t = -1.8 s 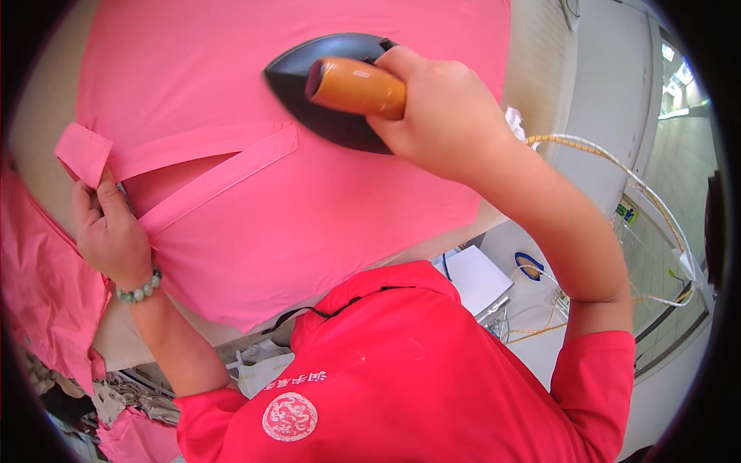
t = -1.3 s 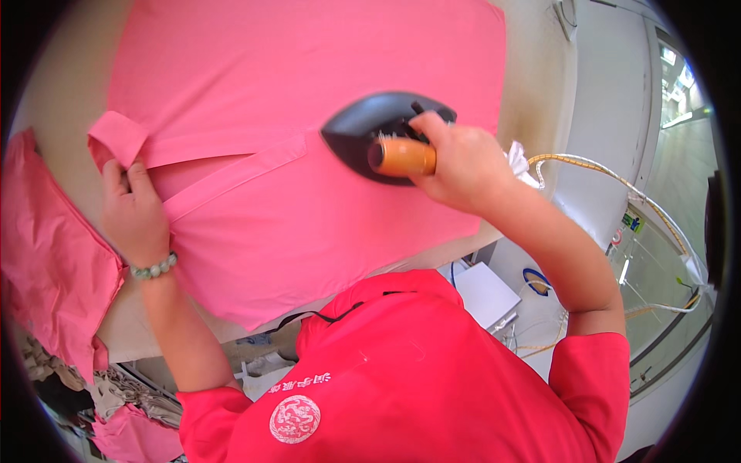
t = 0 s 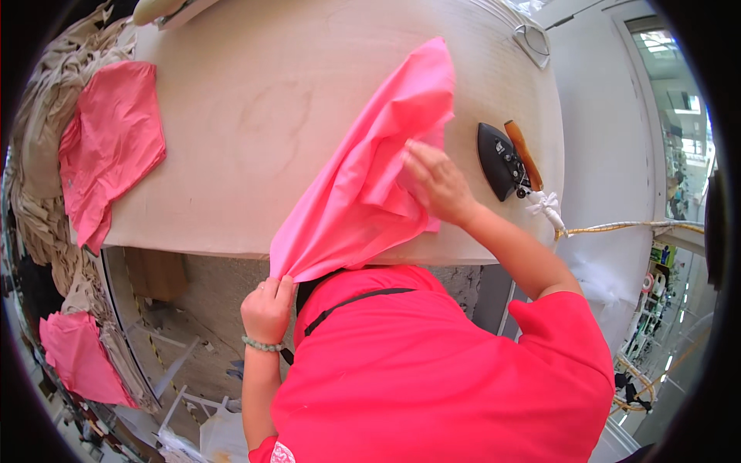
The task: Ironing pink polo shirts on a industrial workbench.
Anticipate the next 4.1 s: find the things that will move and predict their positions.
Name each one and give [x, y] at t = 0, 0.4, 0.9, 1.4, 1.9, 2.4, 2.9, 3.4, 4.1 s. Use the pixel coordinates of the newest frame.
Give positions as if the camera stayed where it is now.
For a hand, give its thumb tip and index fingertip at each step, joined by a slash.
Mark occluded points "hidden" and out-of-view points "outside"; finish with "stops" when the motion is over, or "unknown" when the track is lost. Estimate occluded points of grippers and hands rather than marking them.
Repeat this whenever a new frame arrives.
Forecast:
pink polo shirt: [370, 179] [305, 229] [171, 357] [140, 380] [100, 367] [96, 341] [96, 338] [86, 342] [86, 342]
left hand: [290, 286]/[285, 280] [180, 324]/[177, 325] outside outside [96, 440]/[101, 444] [70, 379]/[66, 383] [55, 369]/[52, 370] [97, 298]/[94, 290] [109, 189]/[98, 172]
right hand: [416, 182]/[399, 158] [327, 216]/[315, 212] [85, 312]/[82, 320] [68, 337]/[68, 339] [35, 336]/[38, 333] [56, 321]/[49, 313] [95, 302]/[90, 295] [224, 299]/[224, 288] [253, 295]/[266, 284]

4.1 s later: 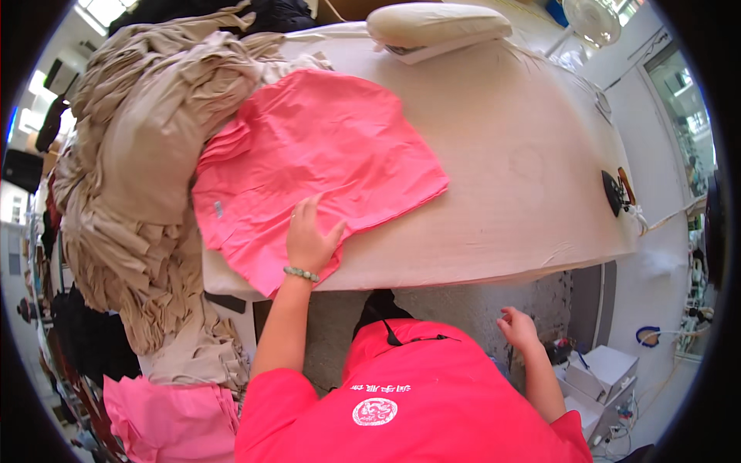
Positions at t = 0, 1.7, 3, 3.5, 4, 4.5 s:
pink polo shirt: [318, 162] [427, 158] [554, 145] [568, 166] [575, 172] [533, 190]
left hand: [340, 222]/[320, 196] [382, 210]/[375, 217] [536, 232]/[521, 215] [536, 181]/[526, 177] [579, 241]/[567, 223] [557, 215]/[550, 203]
right hand: [496, 325]/[501, 315] [449, 209]/[446, 203] [598, 177]/[588, 172] [607, 197]/[601, 197] [596, 215]/[596, 214] [559, 207]/[550, 206]

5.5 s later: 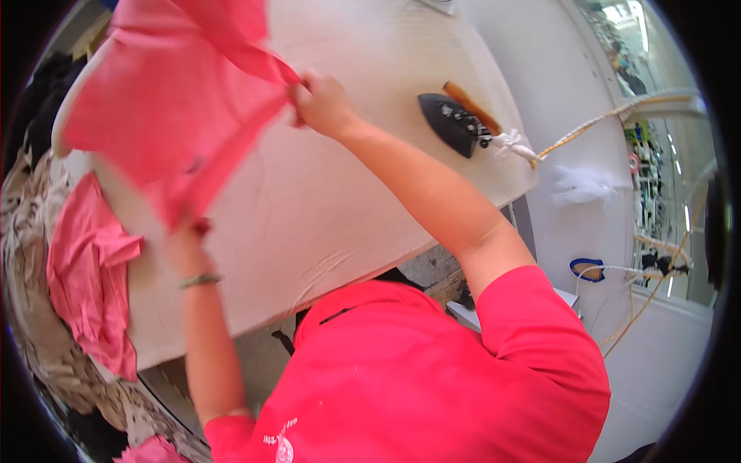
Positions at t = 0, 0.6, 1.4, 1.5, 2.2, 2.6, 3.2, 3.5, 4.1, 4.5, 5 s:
black steam iron with wooden handle: [456, 120] [456, 120] [456, 120] [456, 120] [456, 120] [456, 120] [453, 122] [422, 163] [382, 178] [359, 191] [349, 196]
pink polo shirt: [179, 98] [257, 151] [271, 156] [271, 156] [276, 153] [276, 144] [274, 151] [273, 155] [280, 155] [272, 164] [272, 168]
left hand: [184, 208]/[183, 206] [247, 249]/[245, 265] [371, 216]/[357, 174] [377, 216]/[364, 180] [356, 212]/[358, 199] [339, 183]/[347, 167] [365, 189]/[351, 150] [366, 191]/[352, 149] [296, 227]/[258, 214] [253, 241]/[242, 248] [246, 252]/[240, 252]
right hand: [302, 87]/[299, 93] [333, 147]/[341, 144] [356, 125]/[357, 119] [348, 148]/[346, 140] [384, 163]/[382, 144] [354, 190]/[359, 199] [457, 115]/[466, 98] [431, 151]/[435, 135] [386, 179]/[393, 160] [368, 191]/[372, 175] [362, 197]/[361, 183]

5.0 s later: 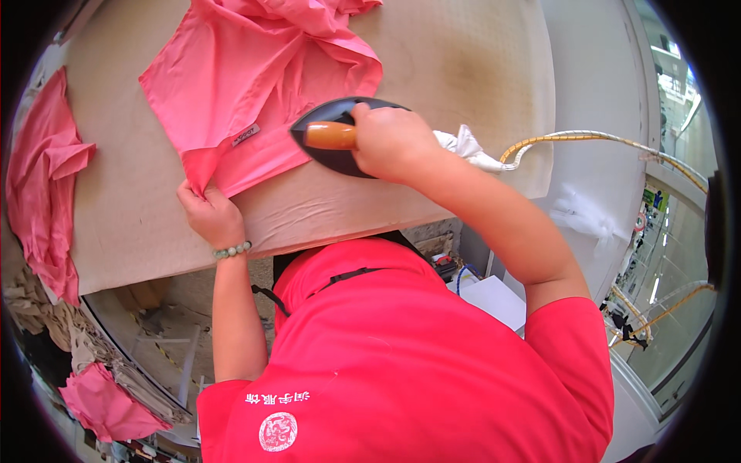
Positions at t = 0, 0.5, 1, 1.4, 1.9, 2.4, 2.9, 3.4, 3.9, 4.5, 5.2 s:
black steam iron with wooden handle: [342, 137] [320, 141] [317, 145] [285, 159] [265, 169] [214, 193] [199, 210] [201, 214] [189, 217] [232, 200] [204, 210]
pink polo shirt: [257, 81] [260, 60] [241, 83] [237, 80] [237, 82] [232, 85] [215, 100] [203, 112] [202, 104] [205, 113] [206, 116]
left hand: [202, 179]/[196, 177] [237, 135]/[217, 113] [167, 178]/[168, 181] [182, 178]/[186, 182] [179, 187]/[178, 187] [179, 192]/[173, 191] [161, 190]/[157, 188] [151, 189]/[150, 191] [150, 200]/[147, 193] [175, 192]/[172, 202] [181, 177]/[158, 167]
right hand: [358, 143]/[361, 125] [332, 150]/[340, 129] [332, 147]/[342, 119] [303, 165]/[308, 126] [284, 177]/[291, 150] [197, 228]/[239, 168] [192, 248]/[221, 193] [191, 237]/[230, 188] [186, 251]/[212, 210] [230, 216]/[264, 165] [202, 227]/[244, 179]

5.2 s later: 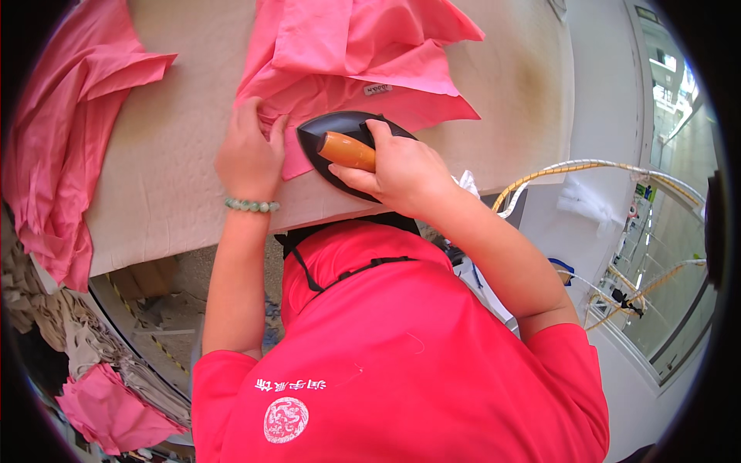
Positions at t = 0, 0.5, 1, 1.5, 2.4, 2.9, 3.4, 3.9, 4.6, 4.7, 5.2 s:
black steam iron with wooden handle: [350, 152] [324, 142] [320, 157] [344, 147] [364, 156] [508, 113] [523, 109] stops
pink polo shirt: [347, 60] [346, 67] [346, 66] [351, 67] [355, 62] [350, 53] [370, 59] [393, 22] [373, 36] [371, 34] [367, 42]
left hand: [284, 121]/[257, 104] [255, 98]/[240, 95] [230, 113]/[208, 98] [276, 147]/[266, 155] [267, 144]/[263, 158] [259, 142]/[262, 160] [282, 152]/[285, 168] [236, 87]/[245, 81] [272, 130]/[267, 139] [272, 134]/[266, 147] [282, 140]/[273, 158]
right hand: [338, 172]/[378, 132] [309, 175]/[354, 136] [309, 197]/[344, 148] [332, 184]/[364, 137] [355, 191]/[388, 160] [512, 102]/[525, 91] [449, 107]/[445, 106] [497, 50]/[487, 49] [471, 87]/[461, 84] [468, 90]/[461, 90] [445, 93]/[449, 96]

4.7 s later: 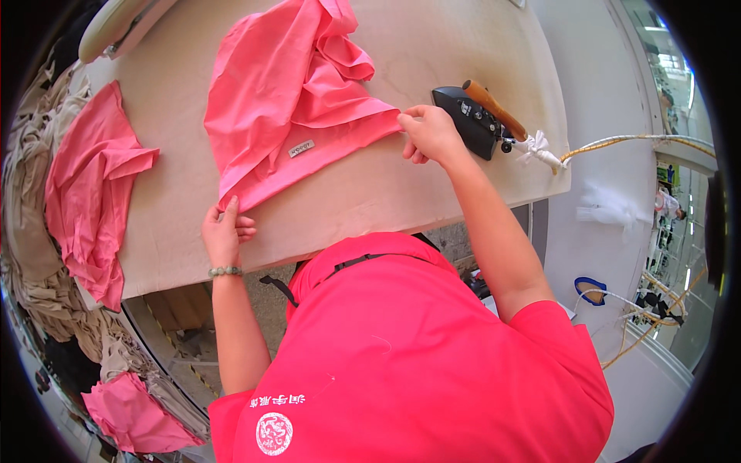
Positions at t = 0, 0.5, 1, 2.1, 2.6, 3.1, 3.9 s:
black steam iron with wooden handle: [475, 118] [475, 118] [475, 118] [475, 118] [469, 122] [358, 212] [335, 192]
pink polo shirt: [289, 98] [292, 105] [293, 111] [296, 114] [293, 118] [291, 113] [286, 122]
left hand: [235, 196]/[236, 206] [246, 200]/[241, 215] [255, 207]/[249, 224] [332, 219]/[317, 177] [344, 221]/[339, 179] [297, 168]/[310, 152] [246, 208]/[233, 193]
right hand: [403, 118]/[405, 119] [388, 127]/[394, 129] [390, 139]/[404, 146] [345, 213]/[338, 165] [480, 111]/[498, 97] [347, 229]/[381, 191] [321, 191]/[353, 192]

